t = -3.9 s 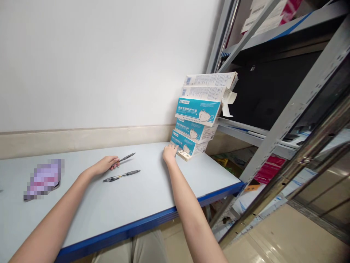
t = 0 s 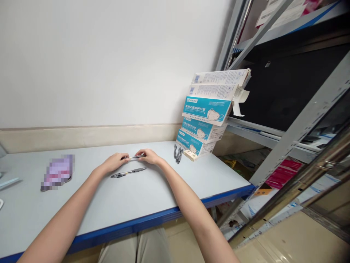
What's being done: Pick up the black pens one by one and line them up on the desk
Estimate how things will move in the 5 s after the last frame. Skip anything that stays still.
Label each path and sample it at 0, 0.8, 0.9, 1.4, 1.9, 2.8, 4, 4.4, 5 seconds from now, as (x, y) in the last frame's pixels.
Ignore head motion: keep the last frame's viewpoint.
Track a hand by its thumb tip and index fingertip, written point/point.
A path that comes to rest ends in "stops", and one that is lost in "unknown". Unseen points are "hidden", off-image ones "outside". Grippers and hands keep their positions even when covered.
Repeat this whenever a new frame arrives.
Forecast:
black gel pen: (133, 157) (132, 158) (133, 156) (134, 157) (134, 153) (132, 150) (135, 151) (136, 153) (158, 146)
left hand: (130, 159)/(128, 162) (130, 159)/(128, 163) (130, 159)/(128, 163) (130, 157)/(128, 162) (130, 156)/(128, 161) (129, 152)/(129, 156) (130, 153)/(130, 154) (130, 154)/(130, 154) (133, 165)/(128, 165)
right hand: (138, 158)/(135, 156) (139, 157)/(136, 156) (138, 158)/(136, 154) (140, 153)/(139, 155) (137, 157)/(135, 152) (138, 151)/(136, 151) (142, 150)/(141, 155) (140, 150)/(139, 153) (146, 137)/(148, 145)

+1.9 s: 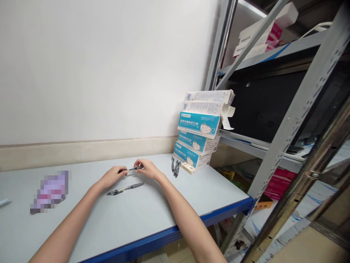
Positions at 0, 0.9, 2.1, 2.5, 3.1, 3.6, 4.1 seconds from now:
black gel pen: (132, 169) (130, 166) (133, 167) (134, 169) (156, 161) (160, 162) (173, 164)
black gel pen: (125, 189) (125, 189) (125, 189) (125, 189) (125, 189) (125, 188) (126, 171)
left hand: (128, 172)/(125, 177) (127, 168)/(127, 173) (128, 169)/(128, 170) (128, 170)/(127, 170) (131, 182)/(125, 182) (128, 188)/(126, 186) (127, 171)/(128, 173)
right hand: (134, 173)/(133, 168) (136, 166)/(134, 166) (140, 165)/(139, 171) (138, 165)/(137, 169) (144, 152)/(146, 160) (159, 145)/(154, 152) (166, 164)/(164, 158)

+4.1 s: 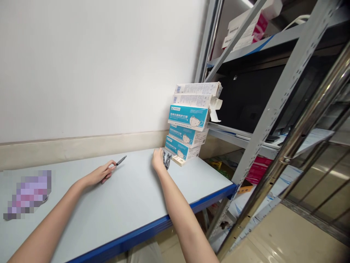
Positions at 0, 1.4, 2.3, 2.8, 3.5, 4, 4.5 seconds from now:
black gel pen: (114, 166) (120, 165) stops
left hand: (116, 167)/(118, 168) (113, 165)/(111, 173) (117, 167)/(116, 170) stops
right hand: (157, 157)/(155, 152) (127, 162)/(124, 163) (125, 168)/(126, 168) (126, 167)/(123, 166) (132, 165)/(127, 164) (126, 164)/(126, 161) (128, 162)/(127, 164)

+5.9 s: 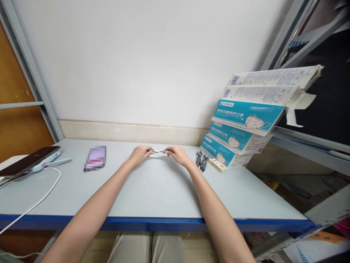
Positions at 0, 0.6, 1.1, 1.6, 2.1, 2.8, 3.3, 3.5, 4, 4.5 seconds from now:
black gel pen: (159, 151) (176, 148) (180, 147) (184, 145) (186, 148) (190, 154) (155, 153) (155, 153) (156, 156) (157, 156)
left hand: (153, 153)/(151, 156) (144, 143)/(147, 152) (147, 146)/(147, 154) (147, 146)/(147, 154) (149, 150)/(147, 156) (149, 153)/(146, 158) (154, 154)/(154, 154) (152, 154)/(149, 156) (152, 156)/(149, 161) (154, 157)/(150, 161)
right hand: (167, 152)/(165, 155) (164, 147)/(170, 153) (167, 143)/(172, 149) (185, 149)/(183, 145) (185, 152)/(184, 150) (193, 156)/(193, 157) (157, 154)/(156, 157) (159, 155)/(157, 160) (161, 156)/(160, 156) (162, 154)/(160, 156)

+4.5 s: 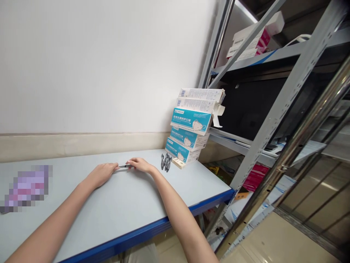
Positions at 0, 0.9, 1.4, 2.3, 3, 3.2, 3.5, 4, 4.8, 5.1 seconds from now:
black gel pen: (122, 166) (123, 168) (121, 165) (123, 166) (125, 165) (123, 164) (124, 163) (124, 165) (122, 162) (143, 159)
left hand: (119, 167)/(115, 173) (119, 168)/(115, 174) (113, 165)/(110, 172) (120, 168)/(117, 174) (120, 167)/(117, 173) (119, 166)/(116, 173) (119, 166)/(116, 172) (120, 166)/(119, 168) (121, 166)/(121, 165) (115, 167)/(110, 163)
right hand: (127, 163)/(126, 165) (126, 169)/(125, 163) (132, 164)/(129, 163) (130, 168)/(126, 166) (129, 168)/(129, 163) (128, 165)/(128, 162) (129, 164)/(127, 160) (129, 164)/(127, 166) (124, 163)/(123, 161) (126, 160)/(134, 164)

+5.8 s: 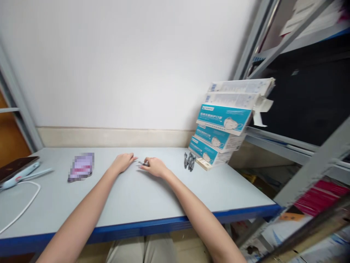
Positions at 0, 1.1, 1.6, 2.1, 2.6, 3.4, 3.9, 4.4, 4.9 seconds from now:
black gel pen: (185, 161) (181, 155) (161, 150) (149, 159) (150, 158) (150, 162) stops
black gel pen: (147, 164) (153, 173) stops
left hand: (138, 158)/(133, 160) (146, 171)/(144, 171) (146, 159)/(146, 148) (145, 159)/(142, 160) (142, 159)/(143, 162) (144, 161)/(144, 164) stops
right hand: (139, 168)/(144, 165) (184, 157)/(184, 156) (164, 152)/(164, 153) (153, 159)/(154, 165) (154, 160)/(154, 157) (153, 161)/(152, 162) (152, 163)/(149, 159) (158, 161)/(155, 162) (155, 160)/(155, 159)

